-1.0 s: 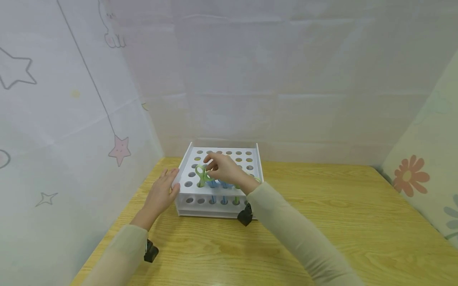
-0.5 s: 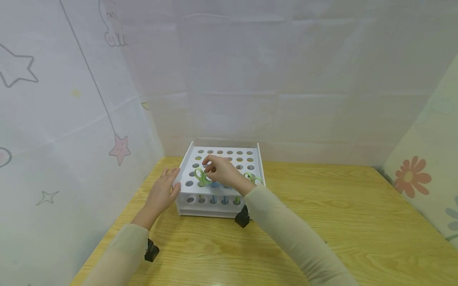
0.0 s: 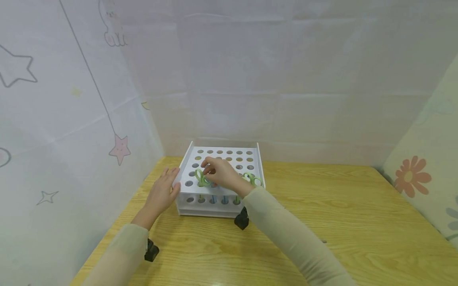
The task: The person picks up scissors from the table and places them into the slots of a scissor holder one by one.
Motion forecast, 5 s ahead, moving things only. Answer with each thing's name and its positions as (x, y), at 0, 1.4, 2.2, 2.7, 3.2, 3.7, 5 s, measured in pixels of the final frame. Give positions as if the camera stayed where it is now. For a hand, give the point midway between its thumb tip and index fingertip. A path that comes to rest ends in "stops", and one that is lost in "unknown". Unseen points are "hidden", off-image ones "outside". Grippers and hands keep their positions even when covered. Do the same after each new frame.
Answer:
right hand: (207, 173) (258, 160) (284, 167) (291, 185) (293, 203) (292, 218) (293, 234)

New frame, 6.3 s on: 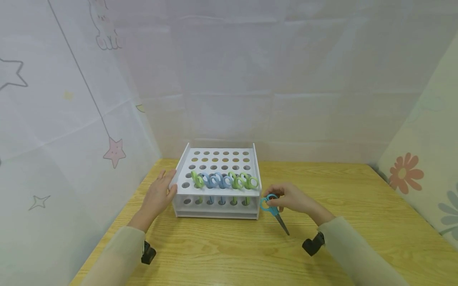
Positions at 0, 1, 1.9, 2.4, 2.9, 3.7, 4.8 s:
teal-handled scissors: (275, 212) (255, 188) (236, 173) (223, 169) (210, 168) (197, 168) (189, 174)
right hand: (270, 202) (254, 178) (242, 161) (229, 158) (218, 157) (204, 158) (194, 165)

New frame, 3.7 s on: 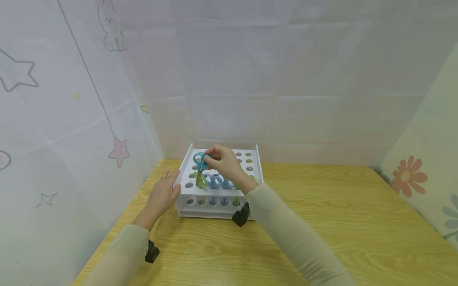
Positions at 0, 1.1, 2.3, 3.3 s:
teal-handled scissors: (200, 168) (192, 174) (189, 181) hidden
right hand: (208, 159) (198, 166) (193, 174) unknown

